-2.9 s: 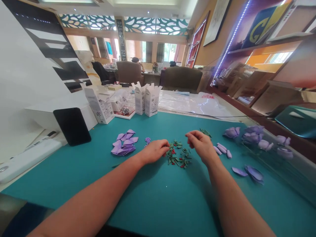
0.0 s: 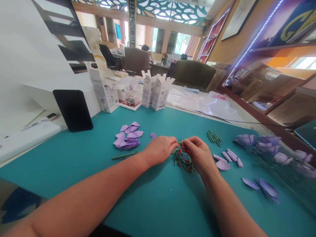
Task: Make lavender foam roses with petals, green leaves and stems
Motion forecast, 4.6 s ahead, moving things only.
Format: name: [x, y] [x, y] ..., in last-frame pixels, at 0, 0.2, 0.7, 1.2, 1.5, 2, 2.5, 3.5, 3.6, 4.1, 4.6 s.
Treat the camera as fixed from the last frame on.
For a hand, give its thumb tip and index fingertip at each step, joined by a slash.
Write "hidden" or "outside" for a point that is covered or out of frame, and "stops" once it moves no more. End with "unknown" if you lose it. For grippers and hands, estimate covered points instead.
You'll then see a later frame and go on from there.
right hand: [184, 139]/[186, 143] [184, 140]/[186, 143] [184, 139]/[186, 143] [184, 140]/[186, 144] [183, 140]/[185, 143] [185, 140]/[187, 143] [183, 141]/[185, 144] [200, 133]/[198, 136] [197, 134]/[194, 136] [190, 138]/[189, 141] [198, 133]/[192, 136]

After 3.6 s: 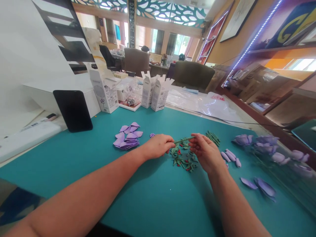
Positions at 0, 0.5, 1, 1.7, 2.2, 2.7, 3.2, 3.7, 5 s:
left hand: [175, 145]/[173, 152] [176, 145]/[174, 154] [174, 144]/[176, 149] [171, 147]/[175, 148] [171, 143]/[174, 142] [169, 143]/[173, 144] [175, 150]/[176, 147] [174, 148]/[172, 151] [175, 147]/[176, 149]
right hand: [196, 134]/[193, 136] [189, 138]/[188, 141] [197, 134]/[191, 136] [191, 144]/[192, 149] [183, 153]/[182, 155] [179, 154]/[179, 158] [180, 145]/[181, 146] [178, 147]/[175, 147] [186, 148]/[184, 142]

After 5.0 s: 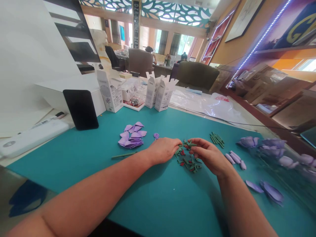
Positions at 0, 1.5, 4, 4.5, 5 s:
left hand: [179, 147]/[180, 149] [179, 149]/[185, 149] [175, 144]/[180, 143] [173, 142]/[178, 142] [177, 144]/[177, 147]

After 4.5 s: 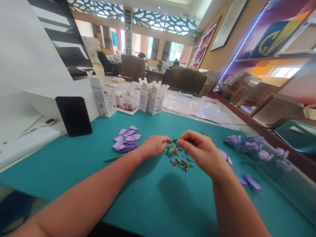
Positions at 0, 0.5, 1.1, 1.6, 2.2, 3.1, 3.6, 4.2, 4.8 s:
long green flower stem with leaves: [170, 143] [171, 145] [172, 146] [170, 148] [169, 146] [169, 151] [168, 150] [170, 151] [169, 147]
left hand: [166, 144]/[171, 144] [169, 145]/[170, 148] [171, 146]/[171, 151] [169, 148]/[169, 152] [168, 148]/[168, 150] [167, 154]/[171, 152] [166, 153]/[167, 153] [166, 156]/[169, 156] [169, 149]/[165, 152]
right hand: [176, 143]/[176, 149] [194, 158]/[188, 157] [189, 151]/[187, 149] [190, 152]/[187, 152] [187, 157]/[183, 160] [194, 162]/[190, 163] [192, 151]/[187, 148] [189, 151]/[181, 148] [185, 149]/[184, 151]

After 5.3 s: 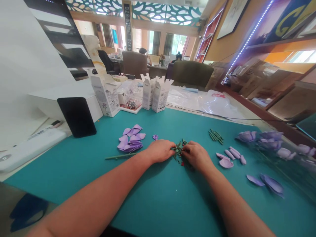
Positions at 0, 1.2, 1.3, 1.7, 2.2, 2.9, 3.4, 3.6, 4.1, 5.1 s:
long green flower stem with leaves: [175, 149] [181, 148] [181, 148] [183, 147] [183, 147] [183, 147] [183, 146] [183, 147] [179, 147] [167, 146]
left hand: [173, 153]/[173, 153] [179, 151]/[174, 156] [180, 151]/[175, 155] [181, 150]/[176, 155] [182, 150]/[177, 156] [182, 150]/[176, 156] [182, 150]/[177, 156] [182, 150]/[177, 156] [179, 152]/[178, 149] [175, 140]/[178, 139]
right hand: [183, 150]/[182, 154] [192, 148]/[189, 150] [192, 147]/[190, 150] [193, 146]/[191, 150] [192, 147]/[191, 151] [192, 147]/[190, 151] [190, 146]/[188, 151] [190, 146]/[188, 151] [196, 144]/[194, 148] [196, 152]/[191, 154]

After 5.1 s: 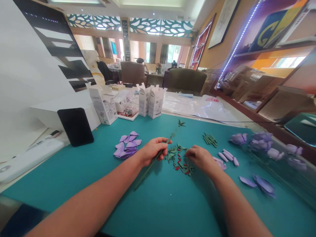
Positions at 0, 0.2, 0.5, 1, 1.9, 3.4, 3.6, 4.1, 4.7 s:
long green flower stem with leaves: [161, 151] [161, 152] [165, 151] [170, 152] [173, 152] [173, 149] stops
left hand: [168, 146]/[171, 144] [167, 148]/[171, 145] [169, 152]/[173, 145] [172, 155]/[176, 147] [173, 156]/[177, 148] [175, 151]/[176, 144] [174, 151]/[175, 144] [173, 154]/[176, 145] [173, 155]/[178, 145]
right hand: [191, 157]/[185, 158] [190, 158]/[186, 161] [190, 158]/[188, 161] [182, 151]/[181, 149] [180, 149]/[179, 150] [179, 146]/[178, 149] stops

